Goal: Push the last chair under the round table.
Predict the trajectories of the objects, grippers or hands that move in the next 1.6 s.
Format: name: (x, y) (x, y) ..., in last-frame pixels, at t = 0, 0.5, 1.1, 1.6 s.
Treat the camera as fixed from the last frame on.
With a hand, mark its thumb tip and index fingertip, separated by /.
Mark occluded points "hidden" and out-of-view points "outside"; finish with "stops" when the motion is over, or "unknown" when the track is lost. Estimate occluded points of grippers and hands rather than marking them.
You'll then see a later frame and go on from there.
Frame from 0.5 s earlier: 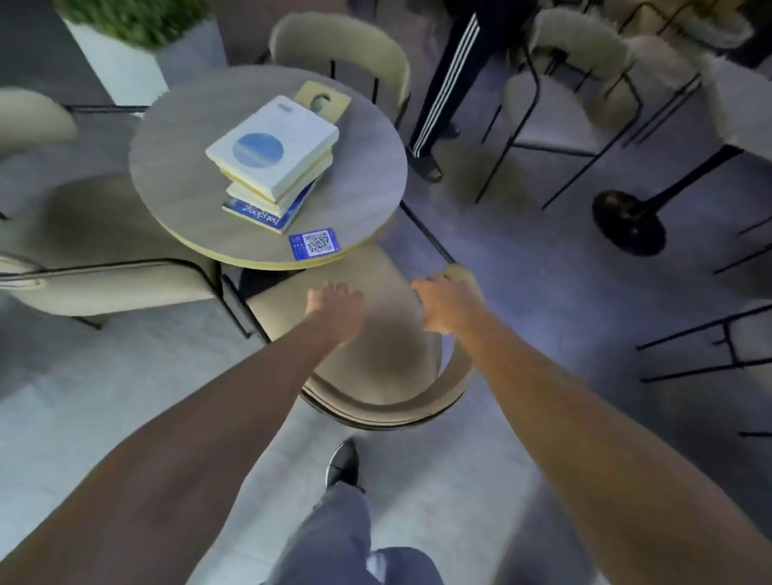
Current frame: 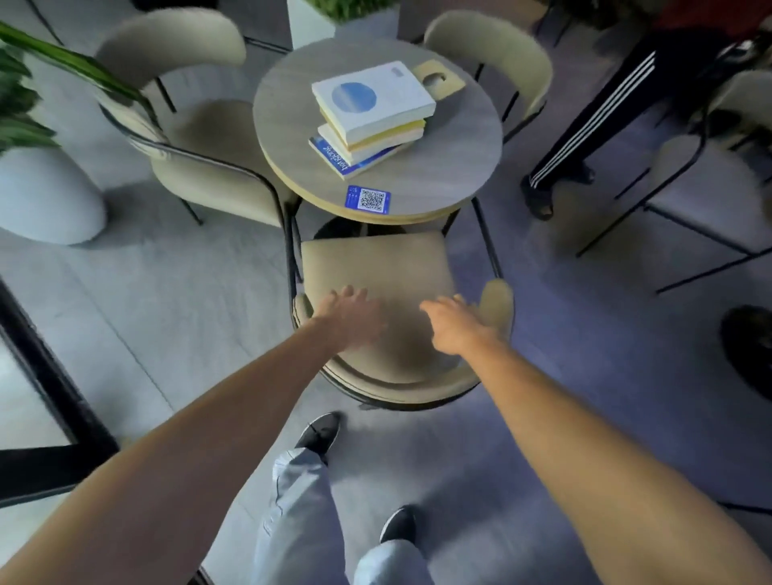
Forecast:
beige padded chair with black metal frame: (396, 314) (395, 317) (400, 324) (405, 330)
left hand: (385, 323)/(379, 299) (394, 403)/(384, 378) (405, 409)/(393, 393) (415, 418)/(401, 402)
right hand: (444, 331)/(426, 311) (453, 397)/(434, 382) (466, 398)/(441, 387) (477, 406)/(451, 395)

